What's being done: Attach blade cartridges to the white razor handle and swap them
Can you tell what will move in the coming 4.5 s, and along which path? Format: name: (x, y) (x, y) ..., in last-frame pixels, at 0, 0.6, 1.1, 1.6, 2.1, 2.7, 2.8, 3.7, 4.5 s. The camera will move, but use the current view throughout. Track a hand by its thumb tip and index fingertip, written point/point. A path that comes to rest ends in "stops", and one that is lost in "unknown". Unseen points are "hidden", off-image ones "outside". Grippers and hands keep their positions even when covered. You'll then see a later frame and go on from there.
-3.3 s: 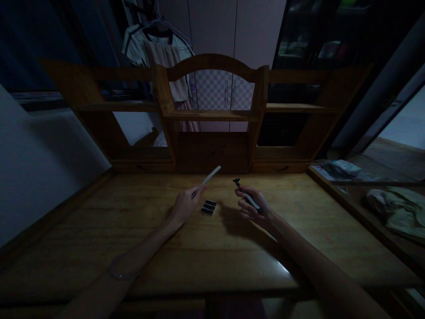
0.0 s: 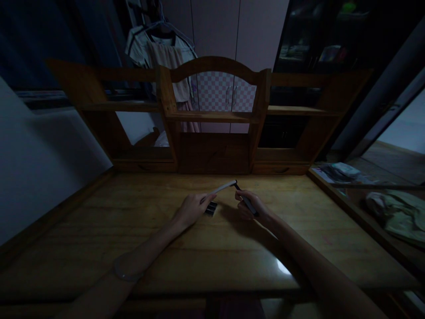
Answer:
white cleaning brush: hidden (207, 184) (211, 185) (214, 189) (214, 189) (214, 190) (211, 187) (215, 191) (214, 190)

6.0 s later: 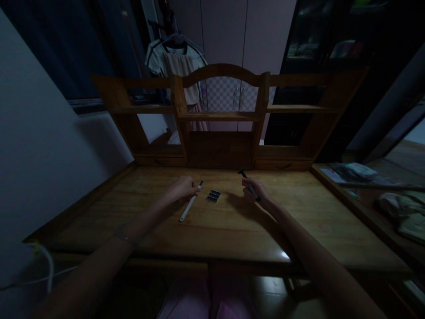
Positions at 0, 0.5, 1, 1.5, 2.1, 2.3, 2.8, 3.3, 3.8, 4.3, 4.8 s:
white and black razor handle: (250, 186) (249, 186) (242, 183) (239, 188) (239, 188) (239, 188) (238, 187) (240, 182) (229, 189) stops
black blade cartridge: (214, 196) (214, 196) (214, 196) (214, 196) (214, 196) (214, 196) (217, 193) (215, 176) (220, 183) (219, 185) (221, 188)
left hand: (201, 190)/(195, 193) (216, 192)/(218, 191) (215, 190)/(218, 189) (215, 190)/(217, 190) (215, 190)/(216, 191) (215, 190)/(216, 192) (216, 192)/(215, 192) (214, 177)/(217, 178) (218, 182)/(219, 183) (217, 185)/(220, 180) (218, 188)/(222, 184)
right hand: (244, 179)/(248, 187) (242, 179)/(246, 187) (237, 182)/(239, 190) (234, 188)/(233, 191) (234, 189)/(234, 192) (235, 189)/(234, 192) (235, 189)/(234, 191) (235, 185)/(234, 186) (227, 188)/(229, 196) (228, 188)/(231, 197) (227, 189)/(234, 198)

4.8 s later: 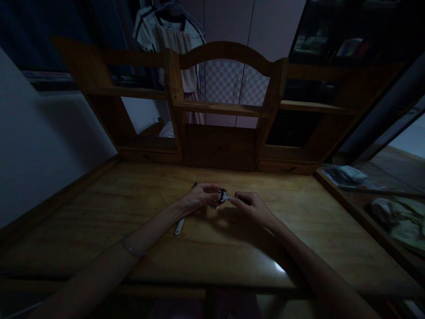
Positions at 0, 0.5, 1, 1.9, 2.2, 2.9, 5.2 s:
white and black razor handle: (237, 200) (235, 200) (235, 202) (238, 200) (238, 200) (239, 198) (251, 187)
black blade cartridge: (222, 195) (222, 194) (223, 197) (224, 194) (224, 194) (222, 194) (238, 176)
right hand: (232, 199)/(239, 209) (231, 200)/(236, 211) (232, 203)/(235, 213) (233, 199)/(235, 209) (232, 200)/(235, 209) (234, 201)/(235, 202) (248, 189)/(250, 192)

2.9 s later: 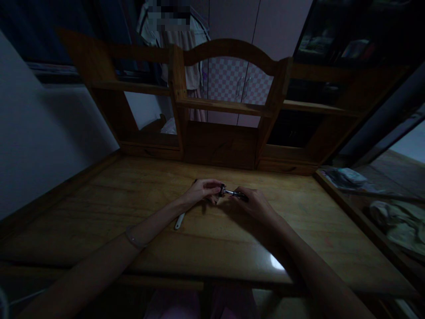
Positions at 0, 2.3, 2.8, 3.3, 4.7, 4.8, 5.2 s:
white and black razor handle: (239, 195) (250, 185) (251, 186) (241, 185) (233, 190) stops
black blade cartridge: (222, 191) (238, 174) (239, 173) (227, 176) (218, 180) stops
right hand: (234, 198)/(235, 199) (248, 187)/(249, 190) (248, 187)/(247, 190) (237, 187)/(237, 187) (231, 193)/(232, 197) stops

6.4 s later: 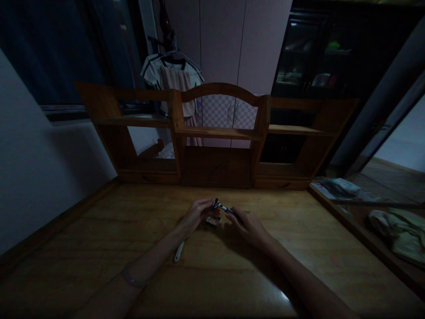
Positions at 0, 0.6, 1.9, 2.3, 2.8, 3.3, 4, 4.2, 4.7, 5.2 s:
white cleaning brush: (181, 247) (181, 247) (181, 247) (181, 247) (181, 247) (181, 247) (181, 247) (181, 247) (181, 247) (184, 234)
white and black razor handle: (231, 212) (232, 212) (233, 211) (232, 212) (232, 213) (232, 212) (231, 212) (236, 206) (251, 203) (251, 206)
black blade cartridge: (216, 204) (216, 204) (218, 202) (217, 202) (217, 203) (217, 203) (217, 201) (226, 191) (244, 183) (245, 186)
left hand: (215, 201)/(218, 204) (214, 200)/(218, 202) (217, 202)/(220, 205) (215, 202)/(219, 204) (216, 201)/(219, 204) (215, 201)/(219, 204) (214, 203)/(218, 202) (210, 201)/(215, 201) (199, 207)/(197, 208) (188, 222)/(186, 225)
right hand: (230, 217)/(230, 220) (230, 217)/(230, 219) (231, 216)/(231, 218) (230, 217)/(231, 219) (230, 217)/(231, 219) (230, 216)/(231, 218) (229, 214)/(227, 220) (236, 205)/(228, 213) (250, 195)/(241, 202) (251, 197)/(245, 203)

